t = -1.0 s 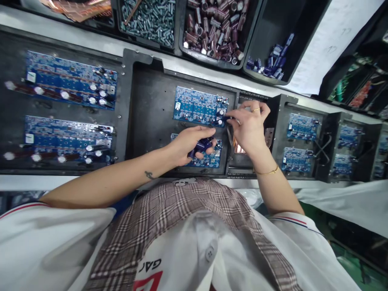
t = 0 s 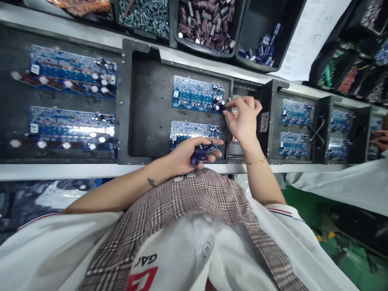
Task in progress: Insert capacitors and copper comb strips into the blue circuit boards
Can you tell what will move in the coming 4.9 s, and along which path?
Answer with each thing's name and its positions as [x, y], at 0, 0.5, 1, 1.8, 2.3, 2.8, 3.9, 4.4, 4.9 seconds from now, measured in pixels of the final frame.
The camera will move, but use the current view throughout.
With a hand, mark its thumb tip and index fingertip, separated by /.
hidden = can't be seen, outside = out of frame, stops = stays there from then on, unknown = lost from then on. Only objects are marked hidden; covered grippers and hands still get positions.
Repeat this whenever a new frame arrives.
handful of blue capacitors: [202, 153] [196, 148] [201, 171] [201, 175] [201, 174] [201, 175] hidden hidden hidden
handful of brown capacitors: hidden hidden hidden hidden hidden hidden hidden [224, 36] [205, 85]
left hand: [211, 143]/[222, 142] [208, 136]/[215, 135] [212, 161]/[217, 163] [209, 165]/[216, 167] [214, 160]/[214, 172] [212, 164]/[216, 162] [246, 45]/[237, 26] [230, 21]/[233, 38] unknown
right hand: [225, 110]/[226, 106] [220, 122]/[214, 113] [220, 143]/[211, 143] [219, 153]/[216, 148] [218, 153]/[215, 147] [225, 150]/[219, 146] [232, 152]/[231, 147] [230, 156]/[226, 150] [221, 156]/[218, 152]

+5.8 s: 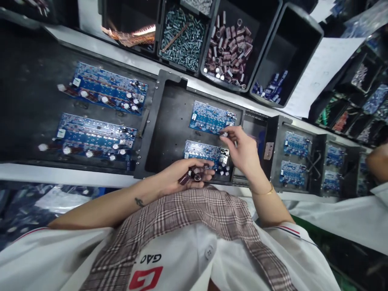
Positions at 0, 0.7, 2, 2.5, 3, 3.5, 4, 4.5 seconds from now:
handful of brown capacitors: [194, 174] [192, 150] [187, 153] [184, 150] [186, 148] [185, 148] [184, 151] [183, 148]
left hand: [206, 164]/[213, 164] [205, 137]/[203, 142] [198, 132]/[202, 140] [193, 133]/[198, 141] [191, 133]/[194, 143] [192, 132]/[193, 144] [191, 138]/[198, 138] [191, 135]/[195, 137]
right hand: [223, 140]/[219, 134] [221, 129]/[216, 129] [208, 127]/[204, 127] [207, 126]/[204, 125] [207, 127]/[203, 126] [206, 129]/[200, 127] [196, 124]/[194, 123] [195, 124]/[192, 124]

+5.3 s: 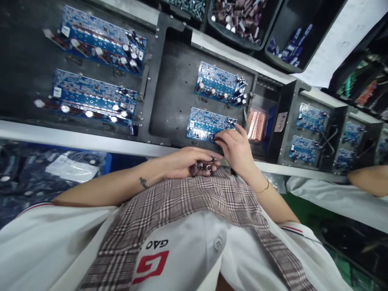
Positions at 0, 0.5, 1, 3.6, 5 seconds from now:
handful of brown capacitors: [204, 167] [197, 167] [196, 164] hidden hidden
bunch of copper comb strips: hidden hidden hidden outside [110, 128]
blue capacitor: [132, 129] [132, 129] [132, 129] [132, 129] [130, 146]
left hand: [214, 161]/[222, 159] [207, 153]/[209, 155] [203, 150]/[204, 154] [138, 65]/[120, 71] [125, 141]/[116, 153]
right hand: [220, 142]/[216, 140] [217, 144]/[211, 141] [213, 149]/[206, 141] [191, 137]/[191, 134] [149, 156]/[143, 140]

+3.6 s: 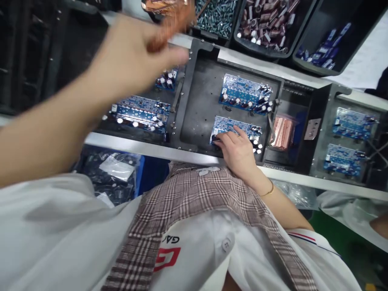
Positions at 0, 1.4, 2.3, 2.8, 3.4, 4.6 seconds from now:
bunch of copper comb strips: [172, 26] [155, 135] [106, 142] [107, 143] [116, 141] [210, 84]
blue capacitor: [166, 137] [167, 150] [161, 130] [160, 131] [153, 129] hidden
left hand: [181, 84]/[165, 89] [165, 146]/[157, 155] [118, 150]/[129, 151] [126, 149]/[124, 153] [130, 146]/[131, 147] [219, 94]/[212, 97]
right hand: [216, 142]/[216, 140] [184, 159]/[178, 145] [164, 131]/[162, 131] [162, 133]/[160, 133] [156, 134]/[154, 137] [239, 82]/[233, 88]

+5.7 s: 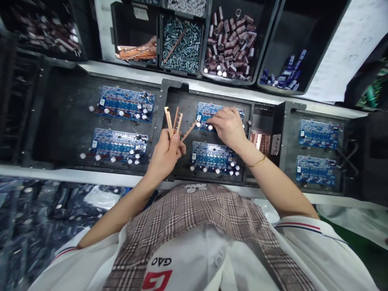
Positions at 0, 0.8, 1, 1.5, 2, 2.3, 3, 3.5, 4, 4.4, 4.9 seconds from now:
black tray with two blue circuit boards: [206, 134] [206, 134] [206, 134] [206, 134] [206, 134] [206, 134] [204, 136] [172, 134] [98, 124] [87, 116] [87, 116]
black tray with two blue circuit boards: [321, 150] [321, 150] [321, 150] [321, 150] [321, 150] [321, 150] [321, 150] [321, 150] [321, 150] [317, 157] [208, 134]
bunch of copper comb strips: [176, 125] [183, 136] [183, 138] [185, 141] [167, 133] [157, 128] [155, 128] [95, 122] [15, 128] [132, 128] [216, 138]
copper comb strip: hidden [204, 152] [203, 153] [206, 154] [206, 161] hidden hidden hidden hidden hidden hidden
left hand: [181, 133]/[180, 137] [183, 149]/[175, 153] [185, 150]/[176, 153] [186, 154]/[182, 157] unknown
right hand: [213, 120]/[205, 124] [209, 155]/[202, 155] [211, 154]/[203, 154] [210, 155]/[205, 156] [211, 166]/[204, 163] [204, 165]/[203, 168] [243, 153]/[255, 137] [218, 167]/[230, 134] [136, 154]/[148, 122] [269, 161]/[293, 154] [231, 156]/[228, 144]

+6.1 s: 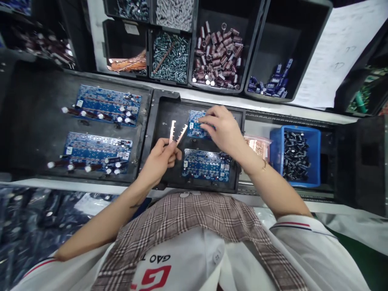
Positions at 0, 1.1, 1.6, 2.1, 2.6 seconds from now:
bunch of copper comb strips: [177, 133] [182, 141] [177, 145] [175, 150] [192, 164]
left hand: [178, 142]/[175, 146] [176, 147]/[176, 153] [175, 157]/[180, 153] [169, 161]/[175, 153] [185, 173]/[187, 174]
right hand: [200, 125]/[196, 124] [203, 126]/[201, 132] [207, 164]/[198, 163] [212, 163]/[201, 163] [198, 173]/[193, 166]

